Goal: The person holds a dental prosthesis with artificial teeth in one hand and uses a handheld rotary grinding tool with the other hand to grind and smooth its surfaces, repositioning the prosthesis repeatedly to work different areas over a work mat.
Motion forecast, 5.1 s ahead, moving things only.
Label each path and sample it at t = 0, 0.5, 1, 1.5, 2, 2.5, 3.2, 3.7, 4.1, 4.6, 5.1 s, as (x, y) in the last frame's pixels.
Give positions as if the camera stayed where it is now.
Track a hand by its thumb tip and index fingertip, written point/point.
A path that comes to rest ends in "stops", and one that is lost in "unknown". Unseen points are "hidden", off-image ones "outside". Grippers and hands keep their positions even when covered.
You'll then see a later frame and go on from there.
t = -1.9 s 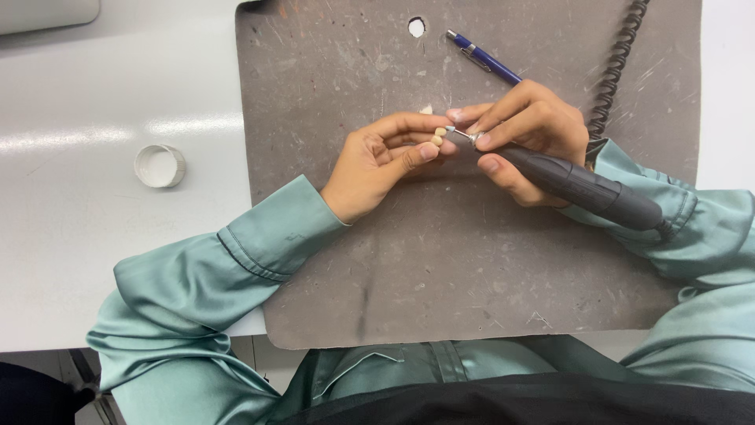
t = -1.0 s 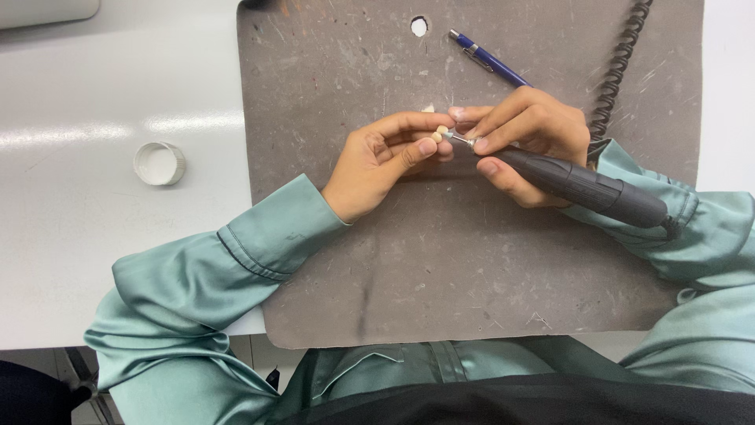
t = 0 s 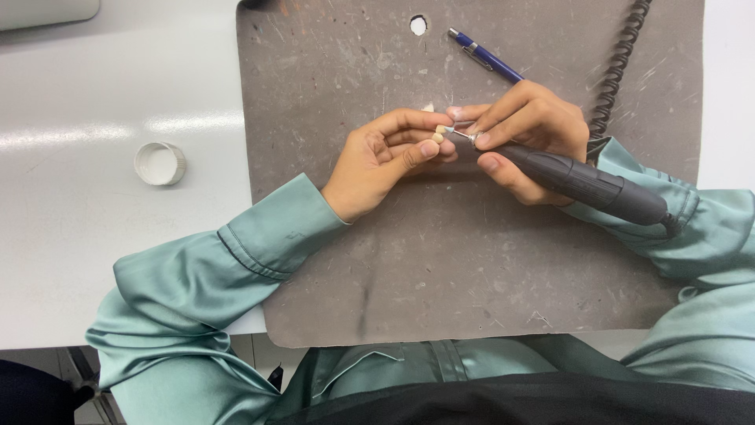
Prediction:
dark gray rotary grinding tool: (574, 179) (572, 184) (572, 185) stops
right hand: (485, 155)/(489, 139) (483, 157)/(487, 141) (481, 160)/(486, 141) (482, 159)/(488, 142) (477, 163)/(483, 144) (476, 170)/(482, 151) (479, 166)/(486, 146) (477, 171)/(483, 152) (476, 171)/(482, 150) (483, 165)/(488, 144) (479, 166)/(486, 146)

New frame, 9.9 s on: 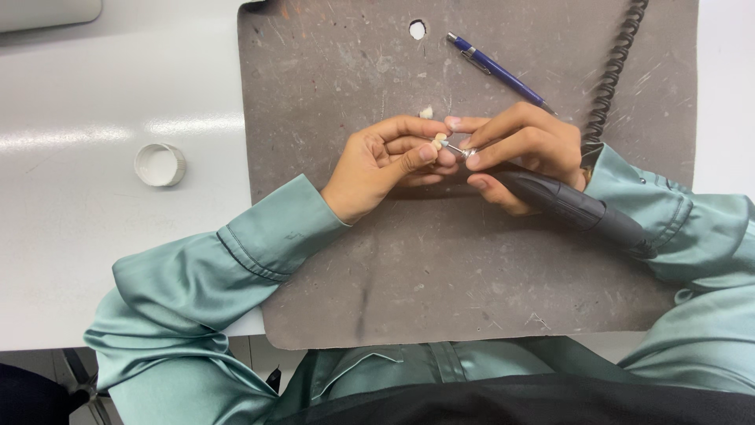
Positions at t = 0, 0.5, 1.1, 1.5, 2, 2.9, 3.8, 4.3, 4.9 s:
dark gray rotary grinding tool: (558, 199) (558, 199) (556, 199) (564, 197) (562, 199) (561, 201) (559, 203) (559, 206) (570, 169)
right hand: (472, 177)/(478, 155) (470, 176)/(478, 152) (470, 178)/(475, 152) (477, 170)/(482, 149) (475, 173)/(481, 154) (473, 181)/(478, 160) (474, 179)/(477, 159) (473, 187)/(477, 163) (510, 143)/(503, 118)

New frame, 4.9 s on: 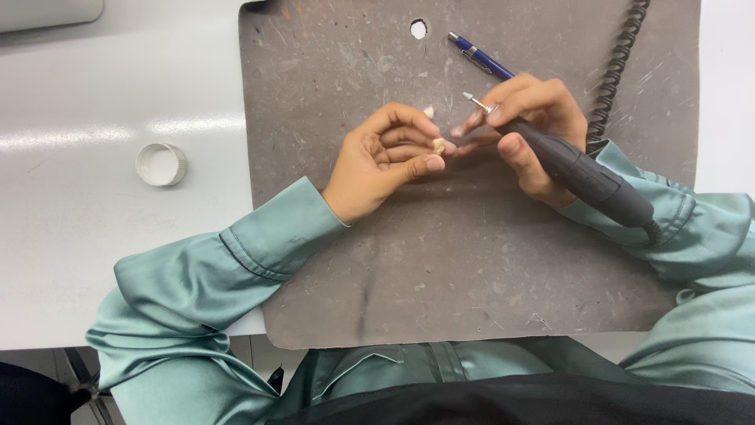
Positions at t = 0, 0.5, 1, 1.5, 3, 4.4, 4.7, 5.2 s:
small ivory dental bridge: (438, 146) (438, 140) (439, 135) (435, 127) (448, 156) (443, 148) stops
dark gray rotary grinding tool: (572, 169) (561, 194) (563, 194) (561, 186) (563, 151) (562, 206) (565, 207) (559, 204)
left hand: (431, 162)/(430, 131) (427, 154)/(431, 127) (425, 145)/(433, 127) (422, 134)/(443, 107) (433, 167)/(427, 152) (430, 157)/(435, 142) (431, 151)/(438, 135) (430, 152)/(437, 142)
right hand: (512, 143)/(504, 118) (499, 187)/(480, 153) (501, 178)/(490, 145) (502, 166)/(484, 135) (468, 154)/(484, 117) (478, 181)/(481, 166) (481, 180)/(489, 163) (477, 176)/(489, 155)

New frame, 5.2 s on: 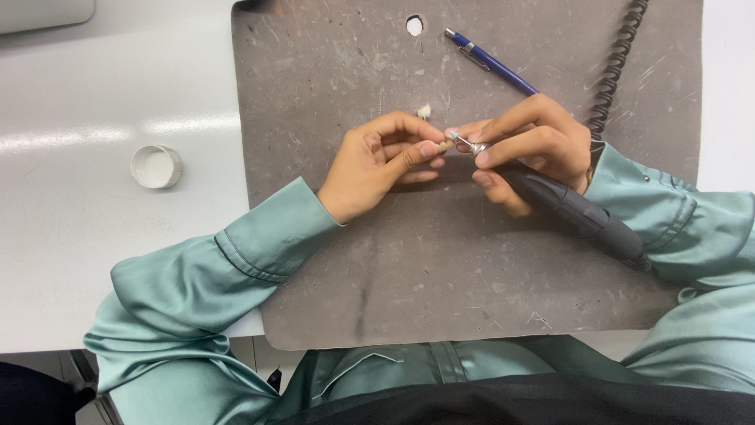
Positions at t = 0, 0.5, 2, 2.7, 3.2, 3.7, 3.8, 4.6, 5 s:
dark gray rotary grinding tool: (559, 201) (551, 201) (542, 208) (543, 210) (541, 210) (549, 206) (550, 207) (543, 209) (542, 210)
right hand: (476, 174)/(489, 152) (468, 170)/(481, 147) (464, 181)/(460, 164) (468, 181)/(460, 166) (469, 185)/(461, 169) (473, 178)/(469, 164) (469, 179)/(467, 164) (464, 178)/(461, 163) (465, 190)/(456, 169)

